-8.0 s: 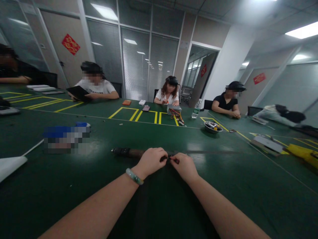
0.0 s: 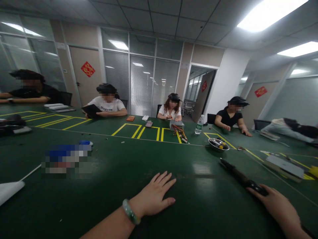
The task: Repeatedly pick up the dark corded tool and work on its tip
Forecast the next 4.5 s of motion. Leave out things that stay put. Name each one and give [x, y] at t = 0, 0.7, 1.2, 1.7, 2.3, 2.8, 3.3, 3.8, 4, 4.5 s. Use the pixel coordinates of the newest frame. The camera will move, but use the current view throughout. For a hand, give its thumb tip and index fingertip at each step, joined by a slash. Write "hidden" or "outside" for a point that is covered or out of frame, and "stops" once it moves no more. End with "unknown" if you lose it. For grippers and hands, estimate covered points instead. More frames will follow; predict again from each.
dark corded electric screwdriver: [240, 177] [143, 174] [143, 176] [137, 180] [139, 181] [141, 182] [135, 181] stops
left hand: [174, 202]/[178, 180] [167, 181]/[168, 164] [166, 180]/[165, 168] [164, 182]/[163, 173] [164, 188]/[167, 183] [168, 188]/[168, 186] [164, 187]/[164, 185] stops
right hand: [249, 188]/[253, 185] [164, 181]/[160, 167] [192, 189]/[191, 181] [186, 180]/[185, 181] [182, 188]/[180, 188] [178, 184]/[176, 185] [174, 182]/[173, 184] [171, 185]/[171, 187] [170, 186]/[170, 187] [170, 184]/[169, 185]

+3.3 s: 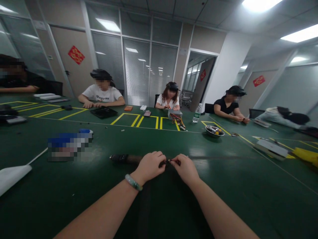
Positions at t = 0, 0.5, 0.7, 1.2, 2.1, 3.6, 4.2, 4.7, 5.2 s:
dark corded electric screwdriver: [138, 160] [138, 160] [138, 160] [138, 160] [137, 161] [251, 164] stops
left hand: [164, 165]/[164, 164] [165, 165]/[164, 164] [165, 165]/[164, 165] [164, 165]/[164, 164] [164, 164]/[166, 161] [168, 171]/[169, 158] unknown
right hand: [173, 162]/[173, 163] [171, 164]/[171, 165] [170, 165]/[170, 166] [169, 163]/[169, 164] [169, 163]/[168, 162] [206, 160]/[210, 148] unknown

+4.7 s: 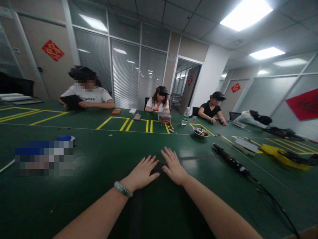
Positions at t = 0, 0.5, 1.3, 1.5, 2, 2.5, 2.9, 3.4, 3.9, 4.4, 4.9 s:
dark corded electric screwdriver: [231, 160] [231, 160] [207, 160] [201, 160] [136, 159] [132, 160] [131, 161] [133, 163] stops
left hand: [158, 174]/[160, 160] [158, 174]/[160, 160] [160, 173]/[160, 158] [159, 174]/[159, 156] [157, 170]/[158, 152] [155, 166]/[157, 157] [156, 167]/[158, 160] [155, 170]/[158, 168] stops
right hand: [163, 167]/[163, 151] [242, 168]/[258, 167] unknown

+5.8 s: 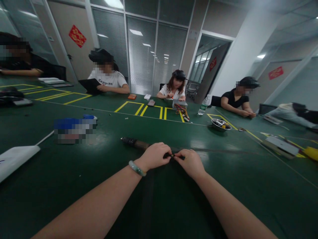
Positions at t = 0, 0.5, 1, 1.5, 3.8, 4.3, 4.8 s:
dark corded electric screwdriver: [146, 147] [145, 147] [144, 146] [145, 146] [267, 164] stops
left hand: [170, 158]/[171, 155] [170, 158]/[171, 155] [170, 157]/[171, 156] [170, 157]/[170, 155] [172, 163]/[178, 150] unknown
right hand: [176, 157]/[176, 157] [177, 157]/[176, 157] [175, 157]/[174, 158] [183, 152]/[181, 152] [161, 158]/[160, 139] unknown

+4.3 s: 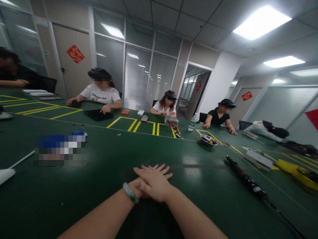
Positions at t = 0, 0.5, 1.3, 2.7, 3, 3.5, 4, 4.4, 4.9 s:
dark corded electric screwdriver: [245, 179] [245, 179] [245, 179] [234, 181] [193, 174] [142, 163] [141, 165] [140, 165] [145, 166]

